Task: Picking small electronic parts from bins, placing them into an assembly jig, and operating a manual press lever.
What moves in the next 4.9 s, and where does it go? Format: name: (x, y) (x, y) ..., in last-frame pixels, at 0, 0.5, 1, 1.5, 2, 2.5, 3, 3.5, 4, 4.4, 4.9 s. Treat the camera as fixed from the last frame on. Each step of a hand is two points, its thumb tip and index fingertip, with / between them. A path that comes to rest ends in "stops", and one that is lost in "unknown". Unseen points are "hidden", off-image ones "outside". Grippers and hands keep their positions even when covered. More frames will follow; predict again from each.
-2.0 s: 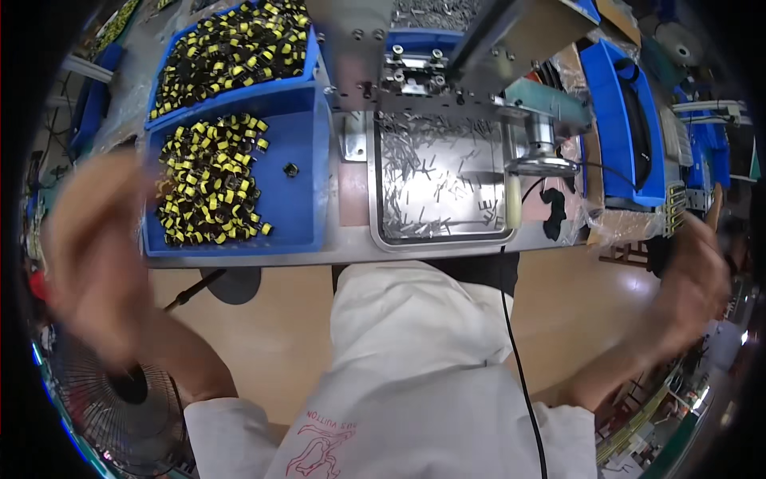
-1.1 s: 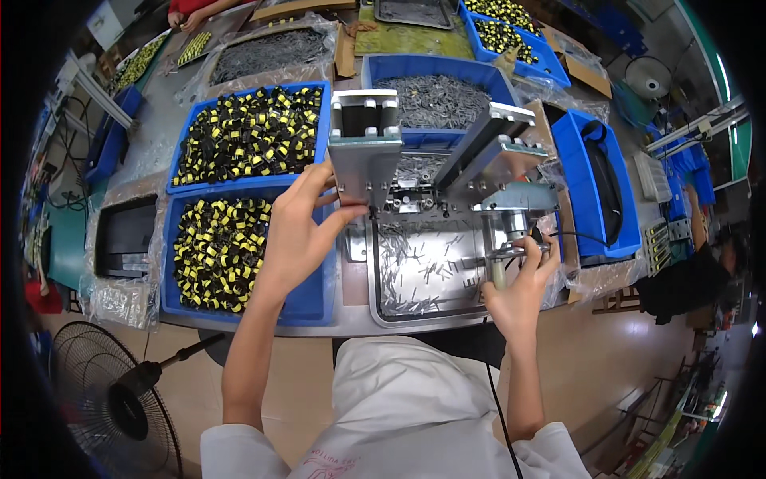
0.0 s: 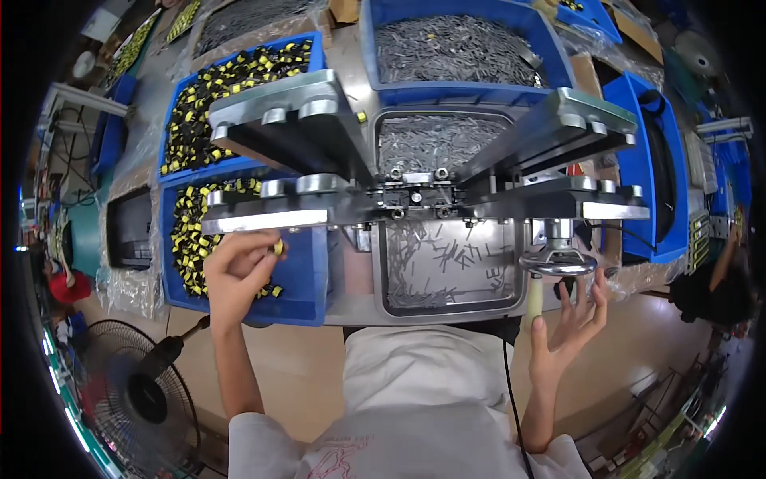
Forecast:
small black and yellow transformer: (279, 248) (354, 312) (400, 287) hidden hidden hidden hidden hidden hidden hidden hidden
metal handwheel with cream crank handle: (558, 261) (561, 265) (565, 269) (567, 273) (573, 265) (570, 266) (578, 274) (579, 275) (566, 272) (566, 274) (569, 277)
left hand: (273, 258)/(270, 233) (352, 324)/(351, 287) (392, 301)/(404, 263) (409, 222)/(415, 208) (411, 212)/(418, 196) (406, 218)/(414, 205) (397, 222)/(412, 207) (398, 221)/(400, 211) (408, 226)/(418, 214) stops
right hand: (537, 317)/(597, 283) (526, 334)/(554, 314) (525, 335)/(541, 325) (523, 340)/(532, 334) (543, 336)/(545, 330) (513, 341)/(523, 326) (537, 340)/(547, 333) (565, 326)/(571, 324) (546, 320)/(554, 317) (550, 323)/(560, 316) (516, 338)/(525, 329)

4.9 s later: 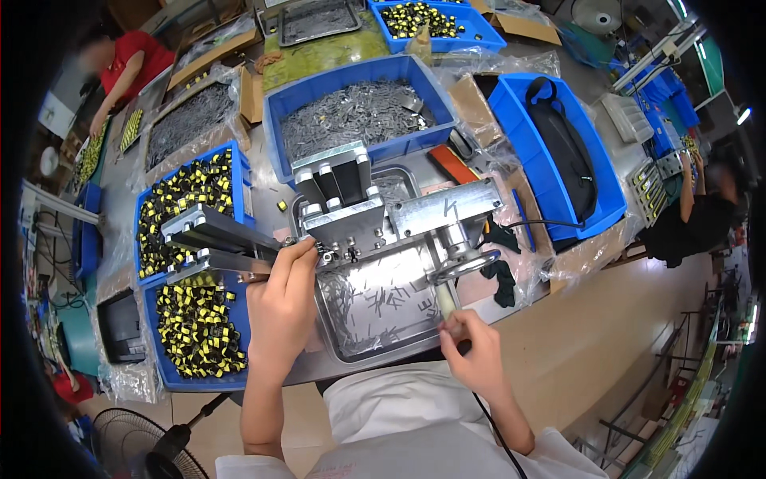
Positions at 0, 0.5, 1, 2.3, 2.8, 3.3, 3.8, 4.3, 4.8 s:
small black and yellow transformer: hidden hidden hidden hidden hidden (330, 272) (349, 339) (354, 388) (303, 394)
metal handwheel with cream crank handle: (463, 266) (462, 268) (470, 271) (463, 283) (478, 291) (480, 286) (477, 296) (465, 313) (465, 313)
left hand: (307, 265)/(309, 252) (302, 271)/(306, 255) (303, 277)/(310, 261) (310, 295)/(313, 280) (320, 312)/(319, 291) (324, 316)/(324, 286) (350, 353)/(341, 321) (331, 388)/(347, 362) (264, 402)/(305, 375)
right hand: (446, 334)/(450, 323) (474, 323)/(484, 317) (494, 310)/(501, 311) (482, 283)/(485, 270) (488, 282)/(482, 285) (493, 274)/(490, 292) (503, 291)/(506, 281) (366, 400)/(356, 367) (328, 342)/(300, 310)

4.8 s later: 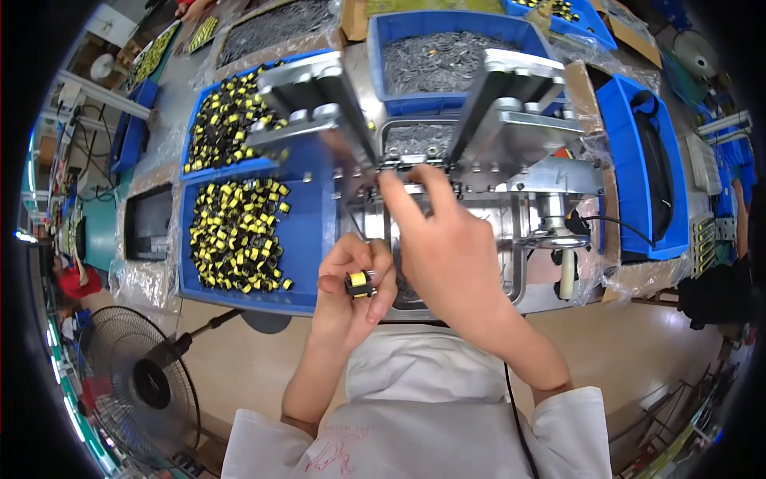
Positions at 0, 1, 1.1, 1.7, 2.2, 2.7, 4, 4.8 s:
small black and yellow transformer: (359, 284) (341, 266) (340, 263) (349, 286) (361, 272) (353, 269) (364, 269) (362, 271)
left hand: (307, 281)/(366, 264) (322, 272)/(328, 257) (336, 283)/(324, 254) (352, 301)/(336, 267) (363, 288)/(353, 259) (359, 289)/(339, 266) (361, 282)/(350, 267) (360, 284)/(349, 269)
right hand: (403, 234)/(389, 184) (428, 235)/(405, 181) (426, 229)/(408, 181) (421, 218)/(411, 179) (425, 222)/(406, 186) (421, 227)/(403, 186) (410, 230)/(400, 189) (404, 238)/(399, 186)

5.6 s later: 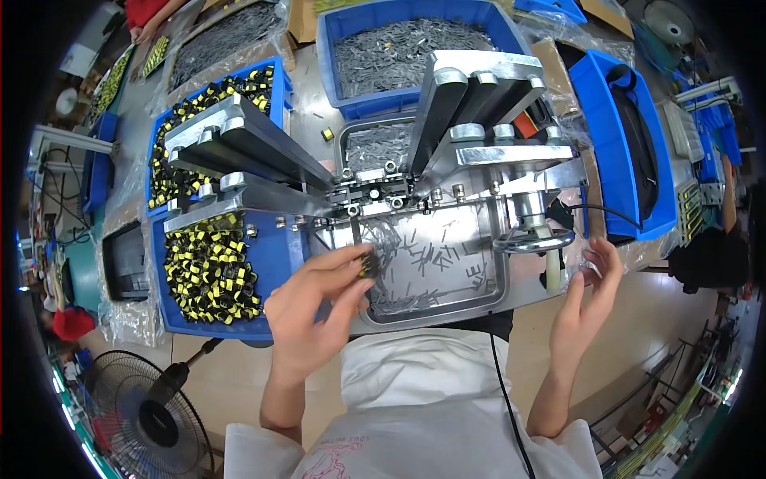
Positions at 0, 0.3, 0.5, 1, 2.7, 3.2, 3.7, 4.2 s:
small black and yellow transformer: (369, 263) (375, 189) (375, 188) hidden (234, 249) (174, 146) hidden hidden
left hand: (364, 283)/(352, 274) (364, 215)/(367, 202) (365, 219)/(371, 213) (366, 224)/(369, 202) (233, 262)/(225, 233) (181, 150)/(172, 139) (211, 193)/(212, 181) (256, 248)/(257, 235)
right hand: (582, 275)/(602, 240) (554, 263)/(566, 229) (550, 254)/(557, 222) (557, 224)/(542, 235) (508, 275)/(524, 230) (516, 281)/(554, 226) stops

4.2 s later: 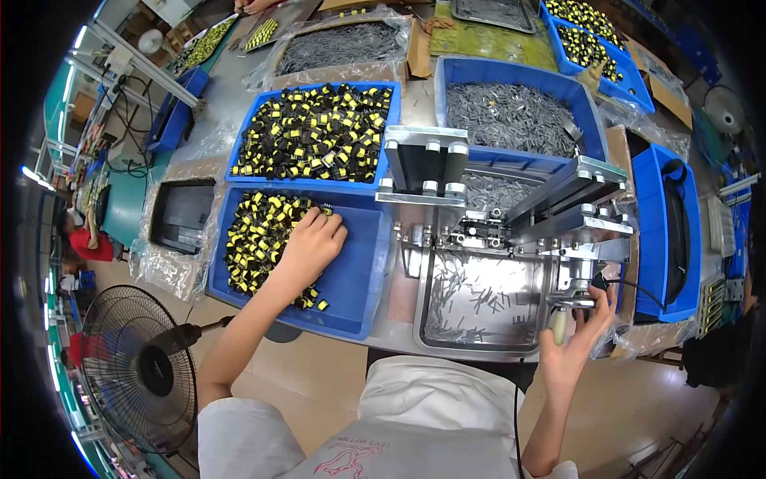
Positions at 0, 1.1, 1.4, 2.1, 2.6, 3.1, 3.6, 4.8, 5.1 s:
small black and yellow transformer: hidden (355, 295) (407, 303) (472, 227) hidden hidden hidden hidden hidden
left hand: (330, 240)/(336, 229) (358, 314)/(354, 265) (396, 317)/(410, 277) (459, 245)/(467, 237) (460, 243)/(463, 234) (456, 244)/(461, 236) (458, 242)/(464, 234) stops
right hand: (554, 332)/(595, 287) (555, 328)/(593, 283) (554, 330)/(592, 287) (531, 362)/(554, 342) (558, 362)/(561, 359) (566, 357)/(566, 355) (561, 349)/(563, 348) (542, 352)/(540, 352) (554, 349)/(551, 349)

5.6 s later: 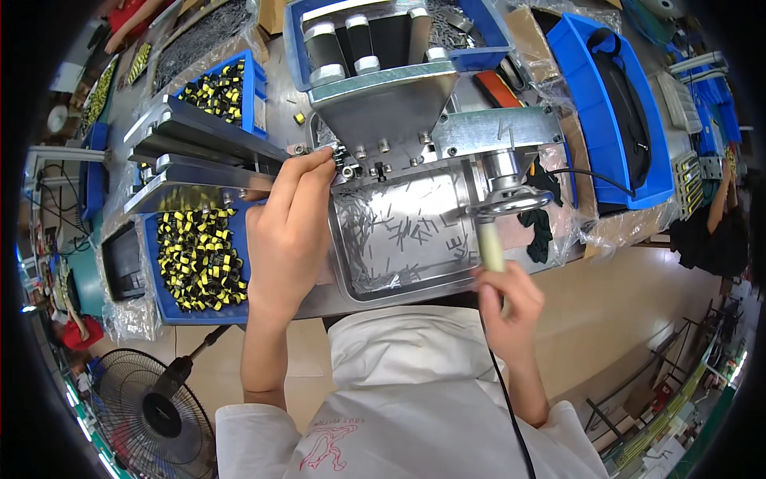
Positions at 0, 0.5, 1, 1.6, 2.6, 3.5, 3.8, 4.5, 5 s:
small black and yellow transformer: hidden hidden hidden hidden (328, 160) (331, 252) (326, 263) hidden hidden
left hand: (324, 178)/(327, 167) (319, 183)/(324, 172) (321, 185)/(326, 171) (318, 188)/(326, 166) (318, 192)/(327, 167) (326, 275)/(321, 224) (323, 277)/(313, 241) (147, 166)/(130, 149) (200, 229)/(175, 214)
right hand: (490, 279)/(485, 277) (524, 266)/(520, 265) (519, 256)/(517, 253) (502, 254)/(501, 250) (466, 269)/(468, 264) (488, 247)/(514, 189) (493, 250)/(530, 186) (501, 256)/(538, 190) (500, 257)/(540, 191)

